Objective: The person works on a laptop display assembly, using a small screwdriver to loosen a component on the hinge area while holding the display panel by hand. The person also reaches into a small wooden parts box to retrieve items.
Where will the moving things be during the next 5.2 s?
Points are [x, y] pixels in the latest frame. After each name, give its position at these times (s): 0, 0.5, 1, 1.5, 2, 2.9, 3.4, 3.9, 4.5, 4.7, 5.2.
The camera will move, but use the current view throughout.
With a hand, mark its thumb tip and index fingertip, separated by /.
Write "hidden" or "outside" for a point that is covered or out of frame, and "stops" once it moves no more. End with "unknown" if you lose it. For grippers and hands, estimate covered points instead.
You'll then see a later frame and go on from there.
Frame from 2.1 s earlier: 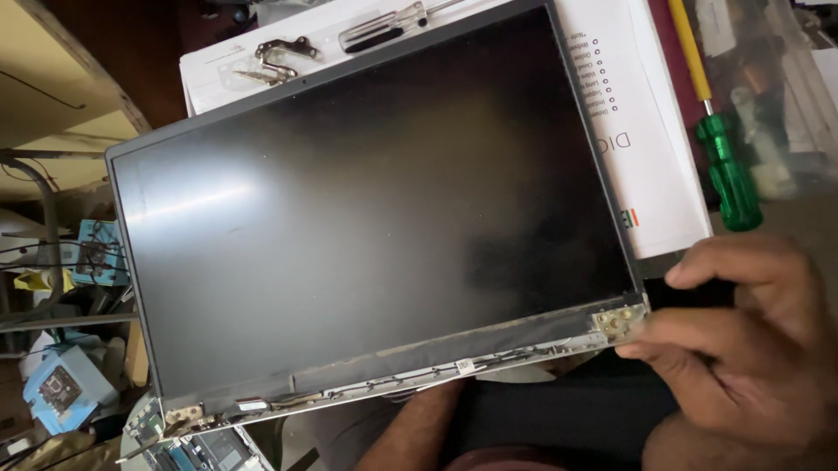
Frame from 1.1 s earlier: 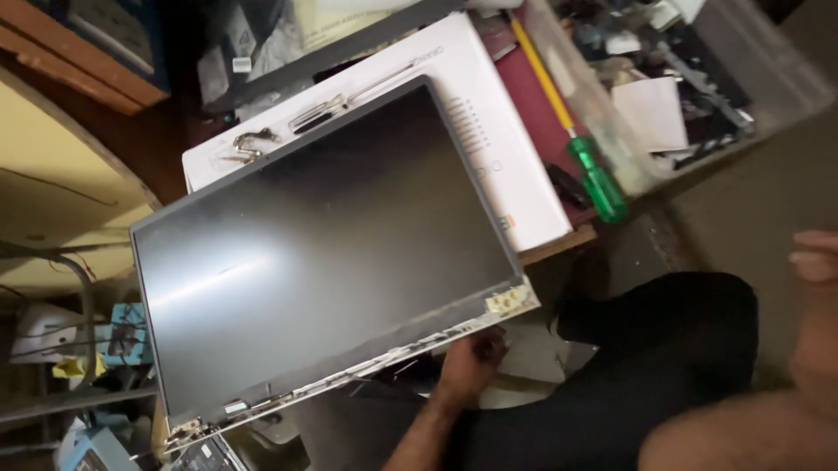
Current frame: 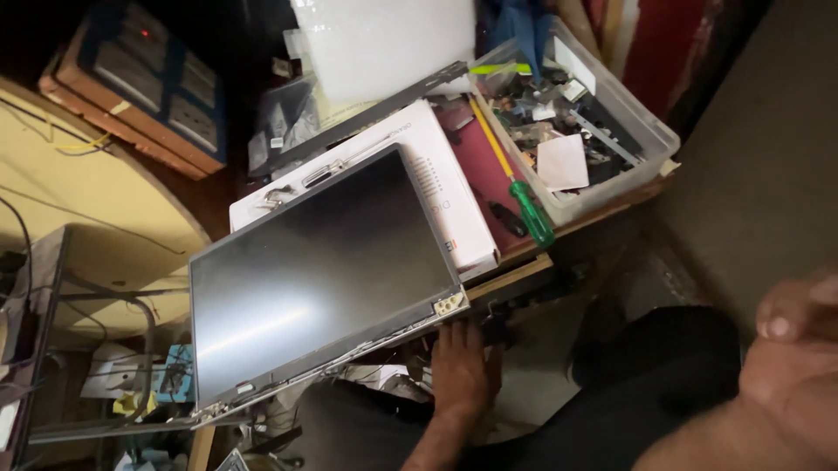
small wooden parts drawer: [488, 288] [488, 286] [491, 316] [495, 335] [501, 341] [501, 346] [504, 347] [495, 333] [505, 353] [511, 353] [515, 351]
left hand: [500, 348]/[474, 314] [494, 353]/[476, 319] [513, 402]/[495, 369] [497, 405]/[493, 382] [496, 418]/[497, 392] [492, 407]/[491, 382] [496, 407]/[495, 384] [501, 409]/[500, 390] [512, 435]/[514, 418] stops
right hand: [789, 296]/[791, 273] [722, 299]/[724, 278] [679, 323]/[679, 302] [670, 348]/[667, 327] [609, 337]/[601, 319] [509, 342]/[501, 331] [507, 343]/[510, 335] [504, 321]/[498, 309] [521, 341]/[516, 324] [522, 342]/[516, 329] [516, 384]/[519, 373]

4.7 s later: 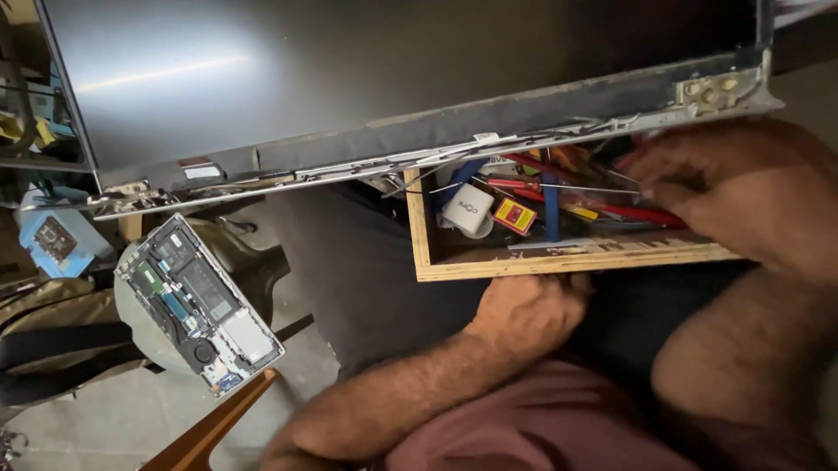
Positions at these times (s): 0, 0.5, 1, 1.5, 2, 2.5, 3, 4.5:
small wooden parts drawer: [576, 204] [583, 203] [591, 201] [594, 199] [592, 196] [599, 194] [593, 196] [566, 139]
black-handled precision screwdriver: hidden hidden hidden hidden hidden hidden [568, 219] [835, 213]
left hand: [563, 301]/[571, 276] [565, 303]/[569, 280] [564, 301]/[565, 285] [571, 302]/[569, 289] [569, 299]/[568, 287] [572, 297]/[572, 282] [568, 297]/[566, 284] [562, 195]/[580, 168]
right hand: [640, 191]/[624, 171] [601, 245]/[600, 231] [600, 221]/[582, 215] [575, 240]/[578, 216] [578, 232]/[578, 209] [574, 240]/[577, 218] [576, 237]/[589, 212] outside

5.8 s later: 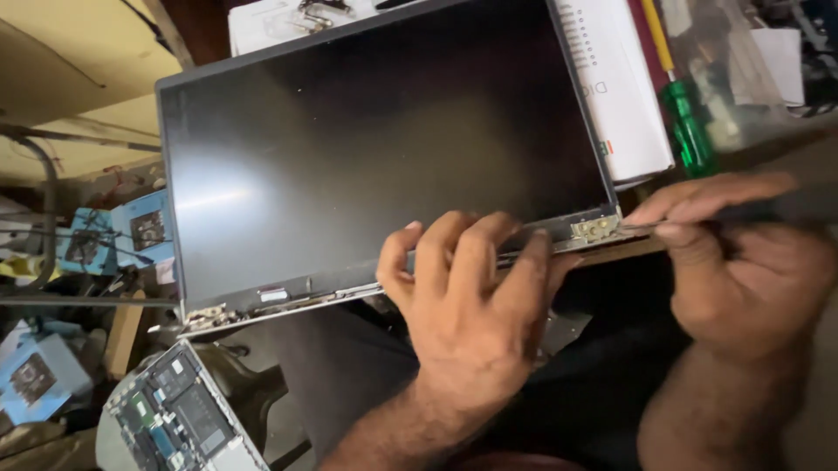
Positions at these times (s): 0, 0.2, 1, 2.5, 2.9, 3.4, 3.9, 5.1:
black-handled precision screwdriver: [740, 213] [728, 211] [713, 188] [708, 192] [708, 193] [702, 188] [707, 189] [700, 186]
left hand: [568, 257]/[540, 231] [564, 256]/[540, 237] [552, 248]/[538, 233] [550, 250]/[532, 248] [555, 251]/[534, 244] [555, 250]/[539, 236] [551, 253]/[537, 236] [565, 255]/[537, 240]
right hand: [671, 208]/[686, 209] [649, 207]/[668, 208] [656, 195]/[675, 189] [658, 203]/[676, 201] [652, 205]/[673, 200] [645, 204]/[665, 194] [646, 201]/[670, 190] [634, 203]/[656, 196]

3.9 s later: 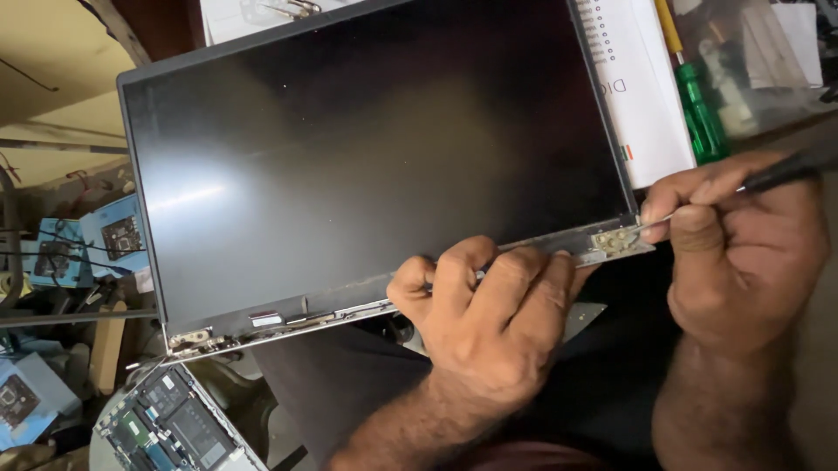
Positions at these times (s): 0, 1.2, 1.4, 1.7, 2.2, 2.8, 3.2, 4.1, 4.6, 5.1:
black-handled precision screwdriver: [749, 186] [741, 183] [751, 177] [737, 203] [732, 155] [750, 168] [751, 180] [782, 162] [775, 252] [735, 258]
left hand: [575, 264]/[561, 248] [590, 266]/[560, 253] [592, 269]/[563, 253] [589, 265]/[560, 255] [581, 271]/[564, 254] [582, 264]/[557, 251] [590, 263]/[561, 253] [587, 262]/[559, 253] [593, 236]/[555, 241] [602, 244]/[568, 242]
right hand: [677, 199]/[704, 187] [664, 203]/[689, 194] [677, 201]/[698, 185] [657, 201]/[679, 197] [666, 191]/[681, 181] [684, 190]/[701, 187] [673, 200]/[695, 187] [727, 181]/[736, 191] [761, 254]/[742, 260] [692, 271]/[707, 257]

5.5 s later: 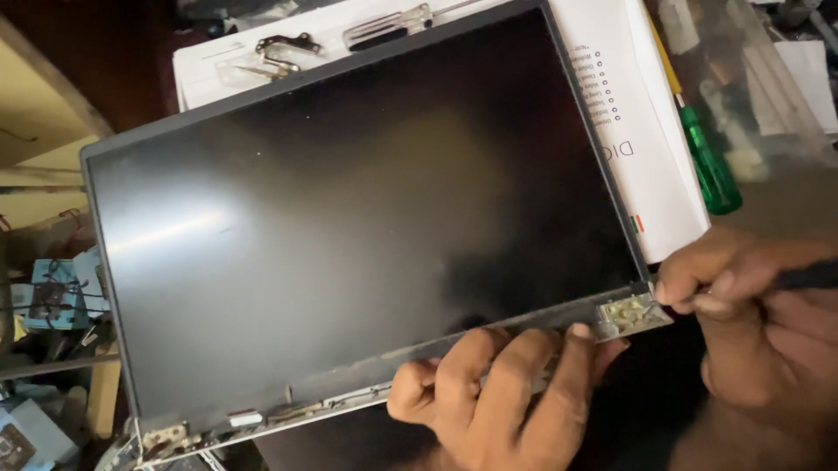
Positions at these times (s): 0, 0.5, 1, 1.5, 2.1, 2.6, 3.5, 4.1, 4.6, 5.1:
black-handled precision screwdriver: [783, 280] [797, 264] outside [826, 315] [780, 288] [781, 280] [790, 274] [791, 270] [773, 274] [788, 268]
left hand: [619, 323]/[576, 328] [601, 329]/[571, 332] [670, 441]/[691, 442] [617, 386]/[610, 371] [575, 368]/[569, 350] [589, 366]/[575, 353] [574, 362]/[575, 353] [578, 357]/[576, 353] [576, 352]/[572, 351] [580, 360]/[574, 350]
right hand: [707, 283]/[738, 277] [720, 275]/[736, 268] [793, 412]/[830, 402] [731, 298]/[755, 294] [686, 284]/[710, 282] [686, 280]/[712, 278] [700, 281]/[724, 272] [698, 283]/[734, 268] [682, 279]/[712, 276] [698, 280]/[724, 272]

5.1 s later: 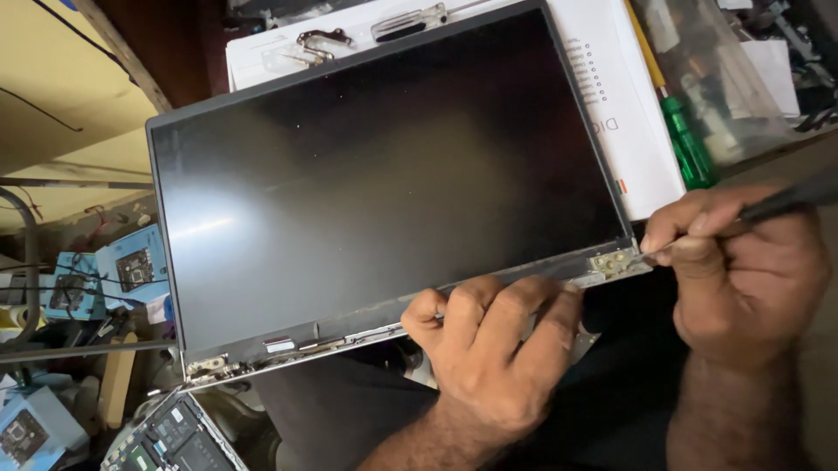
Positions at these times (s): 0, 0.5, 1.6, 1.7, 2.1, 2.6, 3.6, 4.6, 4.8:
black-handled precision screwdriver: [753, 213] [738, 213] [769, 207] [776, 213] [734, 231] [738, 217] [731, 220] [729, 237] [727, 237]
right hand: [677, 229]/[700, 222] [662, 229]/[684, 224] [705, 229]/[719, 217] [707, 235]/[723, 220] [662, 239]/[683, 228] [667, 236]/[689, 222] [658, 242]/[685, 226] [654, 247]/[680, 232] [651, 246]/[680, 234]

